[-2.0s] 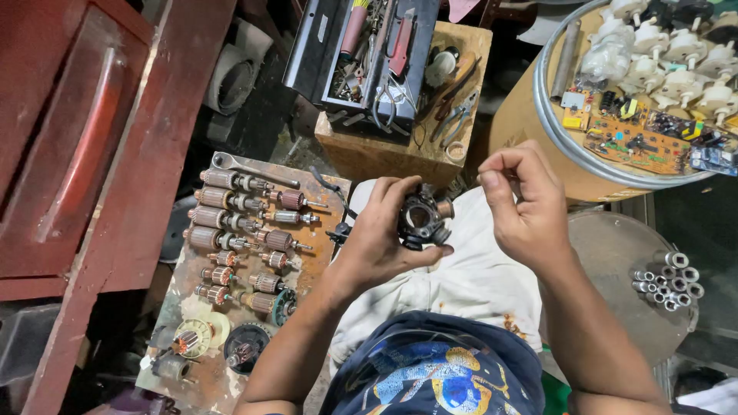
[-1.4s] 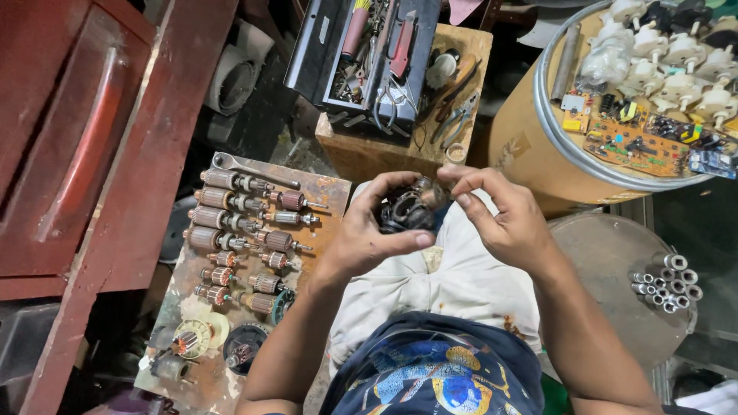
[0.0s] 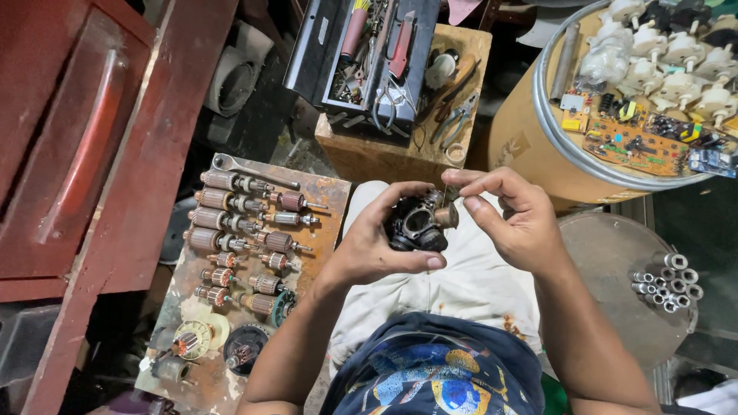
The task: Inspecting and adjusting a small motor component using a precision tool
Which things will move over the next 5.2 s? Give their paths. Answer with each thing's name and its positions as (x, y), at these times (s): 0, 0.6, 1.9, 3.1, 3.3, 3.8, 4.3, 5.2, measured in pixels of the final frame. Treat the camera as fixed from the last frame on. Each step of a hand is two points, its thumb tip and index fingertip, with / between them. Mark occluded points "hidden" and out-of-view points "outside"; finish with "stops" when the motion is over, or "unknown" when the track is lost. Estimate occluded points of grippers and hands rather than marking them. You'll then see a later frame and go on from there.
black motor stator with copper winding: (420, 222) (414, 212) (417, 219) (407, 203) (424, 219) (416, 216) (402, 200) (424, 223)
left hand: (443, 274)/(431, 188) (436, 254)/(421, 181) (443, 262)/(429, 188) (425, 238)/(414, 175) (451, 263)/(429, 185) (438, 261)/(427, 186) (427, 229)/(411, 172) (449, 267)/(429, 190)
right hand: (468, 202)/(465, 196) (464, 203)/(462, 197) (460, 192)/(454, 181) (462, 206)/(462, 195) (467, 195)/(465, 173) (464, 195)/(455, 182) (475, 217)/(467, 206) (474, 206)/(470, 175)

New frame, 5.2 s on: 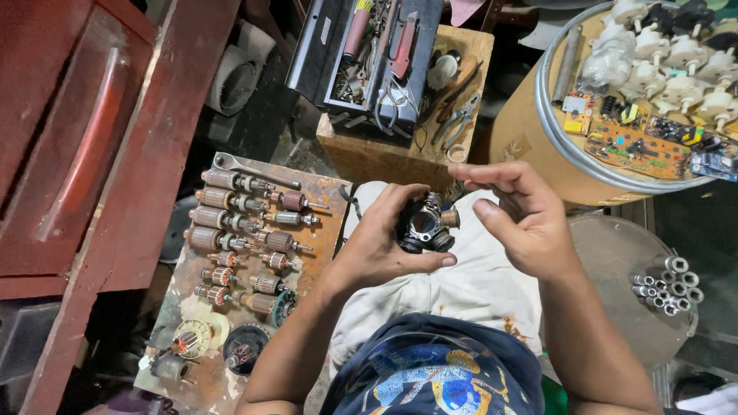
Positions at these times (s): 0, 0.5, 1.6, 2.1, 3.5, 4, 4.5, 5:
black motor stator with copper winding: (426, 222) (420, 221) (400, 194) (409, 203) (423, 218) (402, 199) (417, 212) (424, 219)
left hand: (450, 266)/(430, 189) (449, 272)/(438, 195) (408, 206)/(411, 173) (423, 224)/(416, 177) (444, 257)/(425, 178) (418, 218)/(407, 175) (444, 248)/(415, 178) (449, 263)/(427, 183)
right hand: (475, 206)/(472, 174) (468, 196)/(465, 171) (485, 192)/(504, 191) (441, 201)/(446, 199) (471, 181)/(460, 180) (471, 231)/(460, 237) (487, 192)/(476, 193) (480, 190)/(470, 185)

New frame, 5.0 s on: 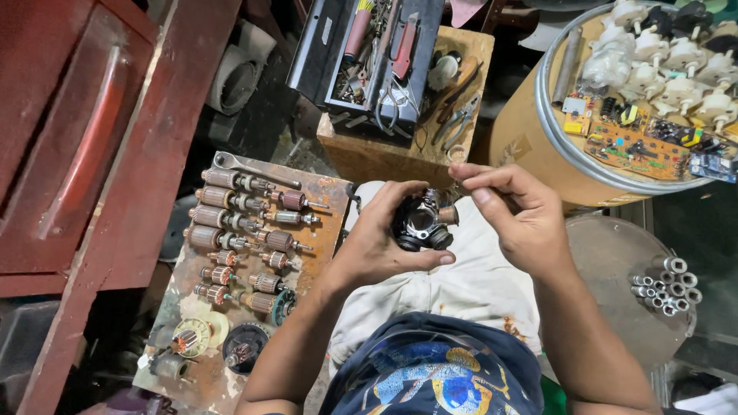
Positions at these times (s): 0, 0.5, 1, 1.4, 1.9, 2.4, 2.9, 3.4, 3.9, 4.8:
black motor stator with copper winding: (423, 220) (417, 218) (410, 209) (409, 206) (415, 212) (423, 219) (423, 223) (401, 201) (396, 197) (414, 214)
left hand: (449, 263)/(427, 184) (439, 263)/(427, 185) (431, 249)/(420, 180) (440, 240)/(412, 179) (443, 247)/(415, 177) (446, 261)/(425, 182) (446, 270)/(432, 191) (427, 240)/(409, 177) (429, 227)/(399, 171) (439, 250)/(413, 173)
right hand: (479, 191)/(469, 185) (465, 198)/(458, 191) (465, 220)/(456, 216) (489, 225)/(481, 225) (476, 206)/(465, 206) (474, 197)/(465, 194) (472, 188)/(464, 183) (463, 213)/(451, 208) (465, 222)/(455, 227) (462, 203)/(464, 184)

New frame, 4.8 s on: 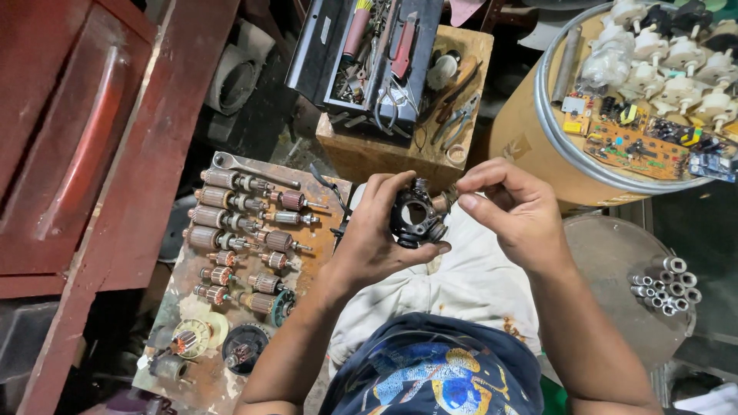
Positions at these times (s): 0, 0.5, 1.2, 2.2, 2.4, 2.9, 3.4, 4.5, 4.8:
black motor stator with copper winding: (416, 214) (412, 210) (414, 212) (421, 211) (413, 204) (425, 227) (407, 209) (399, 199) (418, 221)
left hand: (441, 250)/(415, 173) (434, 236)/(406, 165) (436, 235)/(410, 166) (427, 227)/(420, 170) (436, 225)/(403, 159) (446, 269)/(429, 190) (428, 249)/(412, 179) (426, 219)/(406, 172) (442, 263)/(428, 192)
right hand: (464, 203)/(466, 184) (481, 175)/(485, 184) (475, 183)/(473, 172) (445, 193)/(439, 191) (454, 201)/(449, 203) (490, 168)/(485, 178) (465, 198)/(457, 197) (470, 229)/(462, 231) (463, 193)/(458, 188)

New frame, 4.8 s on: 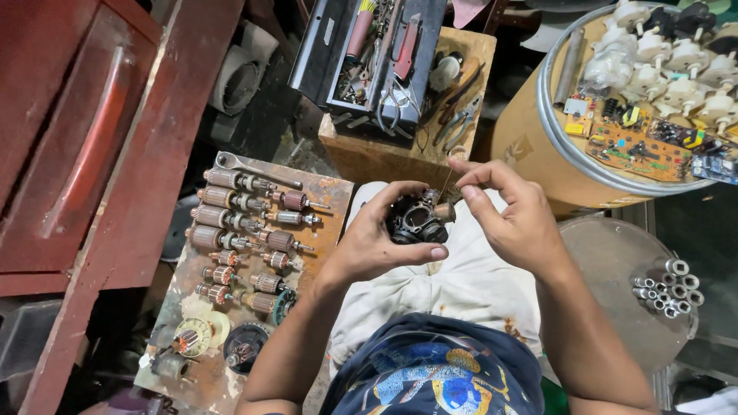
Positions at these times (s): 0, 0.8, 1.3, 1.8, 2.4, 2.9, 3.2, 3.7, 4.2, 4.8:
black motor stator with copper winding: (419, 219) (420, 221) (415, 224) (414, 214) (415, 214) (414, 212) (413, 213) (421, 219) (415, 217) (402, 202)
left hand: (443, 260)/(429, 191) (445, 264)/(425, 190) (439, 267)/(427, 192) (431, 257)/(424, 188) (434, 252)/(426, 187) (428, 242)/(419, 183) (441, 250)/(417, 186) (448, 258)/(427, 191) (435, 256)/(424, 190) (412, 221)/(410, 178)
right hand: (464, 192)/(458, 186) (474, 193)/(467, 188) (463, 195)/(455, 190) (460, 200)/(454, 195) (464, 194)/(456, 187) (457, 204)/(453, 200) (492, 196)/(486, 192) (472, 192)/(468, 171) (465, 195)/(452, 176) (477, 196)/(485, 183)

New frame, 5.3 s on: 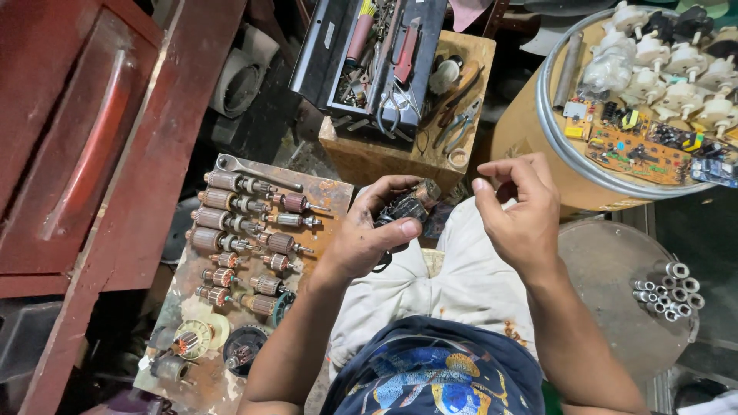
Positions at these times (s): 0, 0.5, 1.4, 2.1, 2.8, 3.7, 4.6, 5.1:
black motor stator with copper winding: (407, 205) (406, 208) (411, 212) (419, 224) (409, 210) (414, 209) (422, 223) (416, 220)
left hand: (418, 229)/(417, 181) (425, 246)/(415, 184) (419, 242)/(426, 186) (428, 264)/(436, 200) (417, 232)/(418, 186) (428, 230)/(423, 188) (446, 258)/(429, 194) (437, 252)/(428, 196)
right hand: (480, 179)/(482, 167) (458, 208)/(451, 205) (451, 213)/(450, 205) (456, 200)/(453, 194) (461, 209)/(461, 208) (462, 214)/(464, 218) (458, 202)/(459, 198) (454, 199)/(453, 199)

